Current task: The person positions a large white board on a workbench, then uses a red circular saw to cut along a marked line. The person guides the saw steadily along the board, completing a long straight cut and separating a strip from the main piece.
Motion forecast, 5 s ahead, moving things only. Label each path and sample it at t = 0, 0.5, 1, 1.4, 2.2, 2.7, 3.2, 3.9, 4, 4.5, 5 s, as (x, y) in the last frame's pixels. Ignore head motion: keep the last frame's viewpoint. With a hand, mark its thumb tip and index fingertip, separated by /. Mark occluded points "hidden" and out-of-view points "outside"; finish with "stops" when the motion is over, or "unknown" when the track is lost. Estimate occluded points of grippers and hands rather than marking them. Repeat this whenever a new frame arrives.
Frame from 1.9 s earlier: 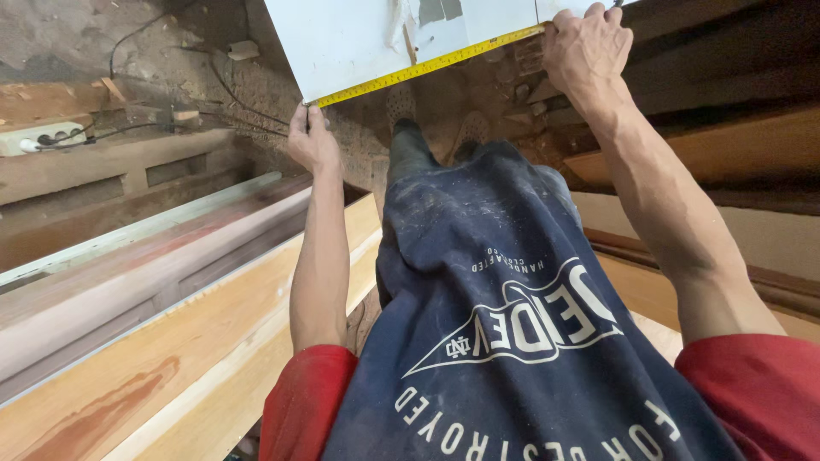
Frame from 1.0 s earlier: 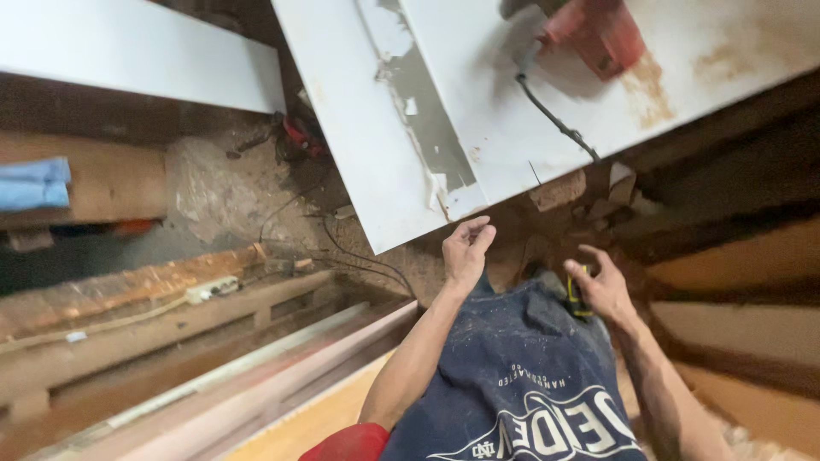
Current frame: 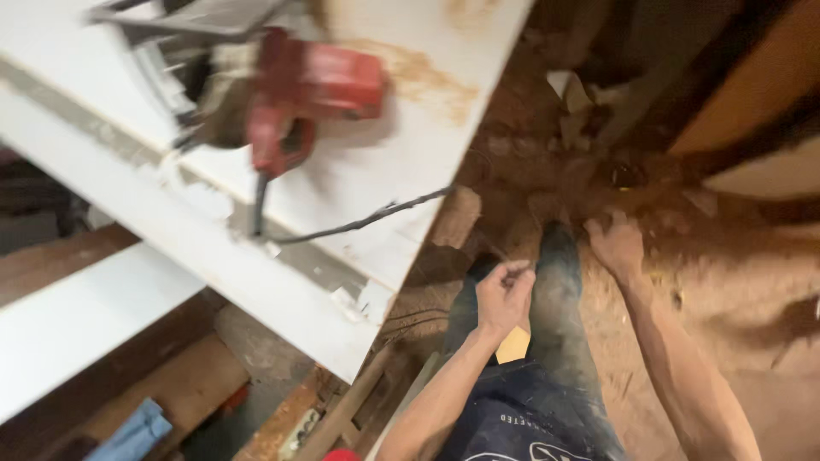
red circular saw: (263, 83) (263, 83) (300, 77) (299, 31) (447, 328) (590, 208) (485, 350) (391, 361) (391, 355) (386, 357) (374, 357)
left hand: (531, 272)/(527, 264) (302, 269)/(268, 255) (355, 254)/(299, 233) (347, 254)/(295, 231) (359, 274)/(331, 253) (383, 305)/(350, 281) (383, 304)/(348, 281) (398, 304)/(344, 273) (397, 306)/(340, 268) stops
right hand: (588, 219)/(610, 206) (285, 305)/(269, 288) (316, 164)/(318, 153) (332, 130)/(318, 109) (470, 388)/(455, 328) (597, 263)/(569, 219) (529, 412)/(519, 351) (422, 406)/(417, 360) (418, 401)/(421, 358) (415, 396)/(417, 355) (407, 395)/(410, 360)

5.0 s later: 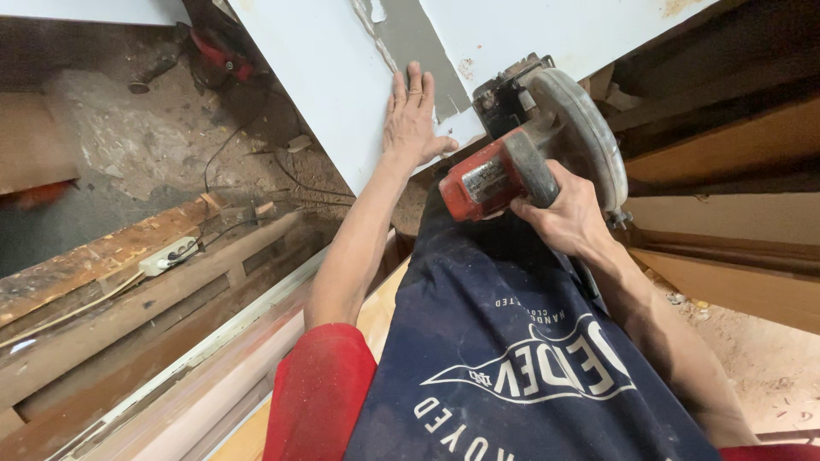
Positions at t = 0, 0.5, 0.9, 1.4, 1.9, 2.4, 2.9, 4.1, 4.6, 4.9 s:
red circular saw: (538, 151) (529, 141) (525, 134) (515, 123) (515, 118) (512, 116) (508, 111) (494, 94) (491, 82) (487, 81)
left hand: (456, 149)/(425, 71) (456, 148)/(426, 70) (454, 147)/(424, 71) (429, 128)/(428, 71) (424, 126)/(429, 73) (425, 126)/(430, 74) (414, 111)/(430, 75) (442, 134)/(432, 79) (449, 141)/(431, 78) (448, 135)/(431, 79)
right hand: (515, 205)/(526, 179) (511, 194)/(520, 161) (508, 189)/(514, 156) (499, 175)/(502, 141) (497, 173)/(498, 137) (496, 168)/(496, 133) (492, 162)/(492, 128) (479, 138)/(475, 101) (475, 130)/(472, 97) (472, 124)/(468, 93)

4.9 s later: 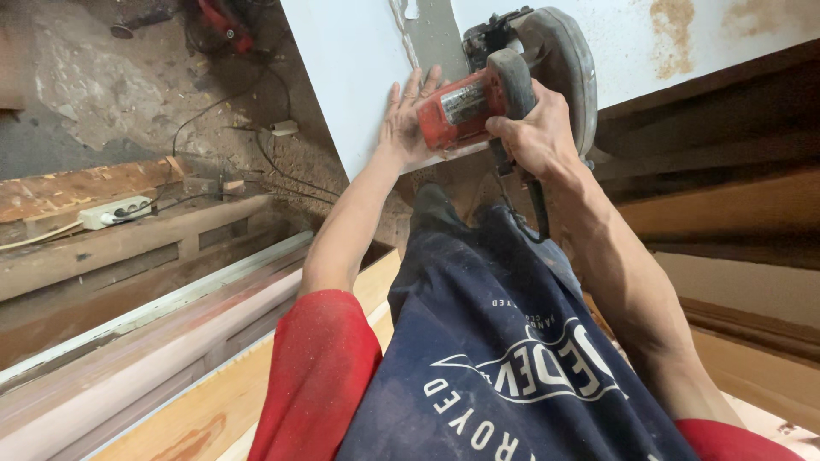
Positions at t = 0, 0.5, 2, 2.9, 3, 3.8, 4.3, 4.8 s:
red circular saw: (512, 85) (508, 79) (502, 64) (501, 48) (500, 46) (495, 28) (495, 23) (492, 19)
left hand: (451, 139)/(446, 83) (460, 160)/(454, 91) (461, 158)/(450, 95) (460, 158)/(440, 101) (461, 159)/(441, 99) (462, 156)/(443, 89) (460, 159)/(446, 83) (462, 157)/(446, 81)
right hand: (491, 122)/(492, 93) (489, 116)/(489, 86) (483, 93)/(487, 72) (481, 77)/(485, 56) (480, 75)/(484, 51) (476, 57)/(477, 31) (475, 46)/(479, 23) (471, 40)/(478, 15)

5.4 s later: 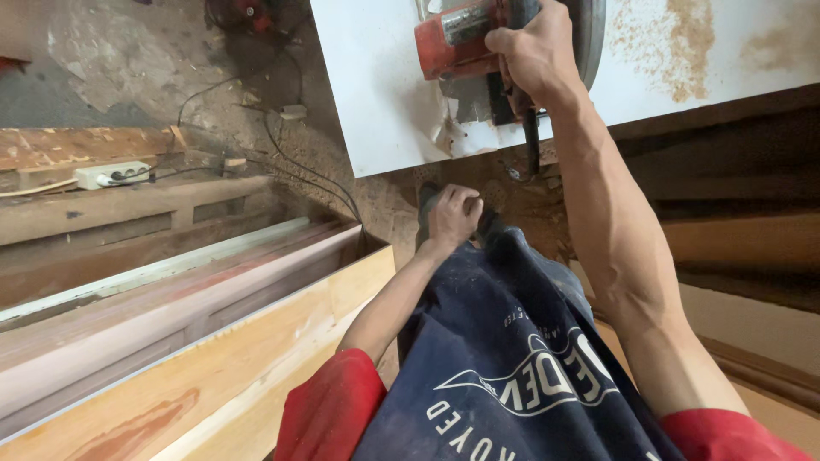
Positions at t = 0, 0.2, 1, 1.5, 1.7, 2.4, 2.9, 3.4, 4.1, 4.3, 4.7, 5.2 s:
red circular saw: (512, 32) (508, 42) (509, 22) (504, 10) (505, 14) (517, 4) (522, 3) outside outside outside outside outside
black saw power cord: (512, 173) (509, 171) (386, 206) outside outside outside outside stops
left hand: (479, 201)/(473, 190) (495, 205)/(479, 173) (305, 208)/(303, 209) outside outside outside stops
right hand: (495, 36)/(501, 23) (493, 34)/(496, 42) (488, 38)/(488, 19) (483, 27)/(497, 6) (485, 28)/(503, 6) (489, 41)/(502, 25) (492, 42)/(511, 30) (491, 26)/(509, 10) outside outside outside outside

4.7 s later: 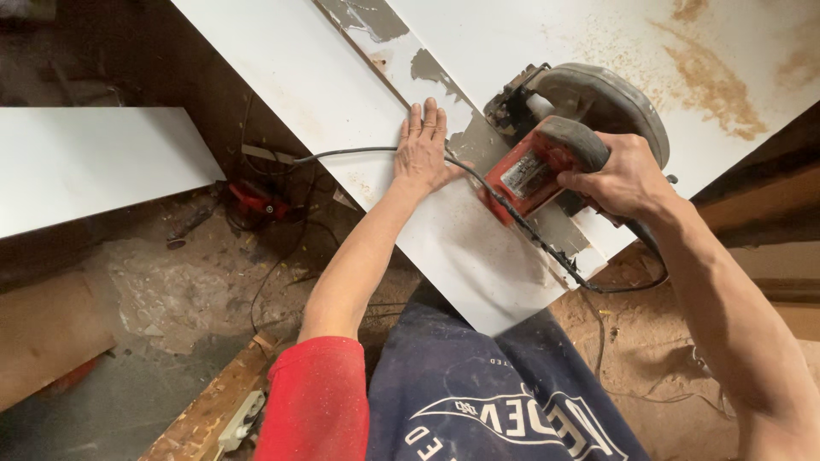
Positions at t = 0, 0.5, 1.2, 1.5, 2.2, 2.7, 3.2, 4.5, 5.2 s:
red circular saw: (569, 141) (558, 128) (546, 115) (542, 109) (538, 127) (537, 100) (532, 92) (501, 55) (475, 45)
left hand: (474, 173)/(439, 107) (471, 172)/(440, 107) (468, 175)/(441, 107) (466, 171)/(441, 104) (441, 107)/(389, 39) (441, 108)/(391, 42) (444, 108)/(394, 42) (441, 105)/(393, 41) (404, 96)/(398, 40)
right hand: (565, 183)/(564, 154) (555, 169)/(557, 147) (543, 153)/(545, 137) (539, 145)/(541, 130) (537, 148)/(538, 137) (536, 143)/(534, 123) (529, 134)/(529, 117) (496, 94)/(496, 80) (476, 76)/(474, 58)

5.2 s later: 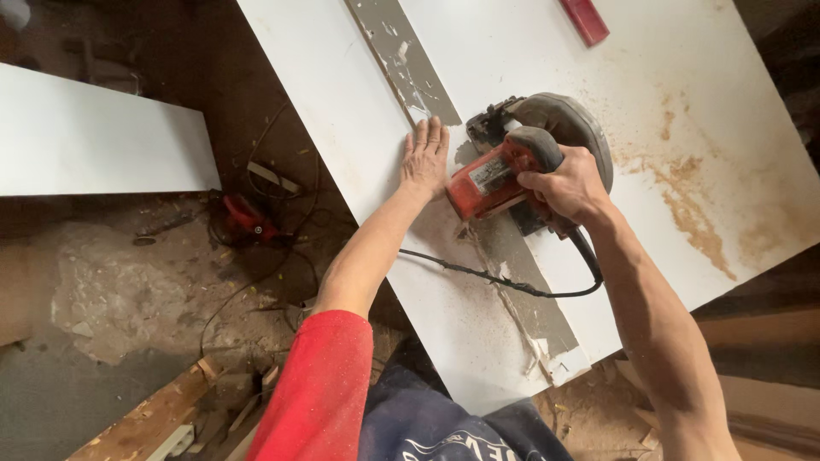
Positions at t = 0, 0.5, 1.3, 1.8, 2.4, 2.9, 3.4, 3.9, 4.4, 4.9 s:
red circular saw: (528, 156) (520, 142) (521, 132) (520, 131) (522, 142) (525, 128) (527, 125) (521, 115) (514, 106) (504, 88)
left hand: (436, 168)/(444, 122) (444, 174)/(443, 126) (442, 164)/(459, 123) (462, 179)/(456, 127) (448, 173)/(449, 120) (439, 125)/(417, 51) stops
right hand: (523, 181)/(523, 165) (513, 163)/(515, 152) (523, 143)/(526, 139) (515, 142)/(516, 133) (516, 160)/(519, 148) (516, 157)/(513, 147) (516, 158)/(516, 149) (510, 151)/(509, 137) (501, 138)/(501, 123) (495, 122)/(496, 110)

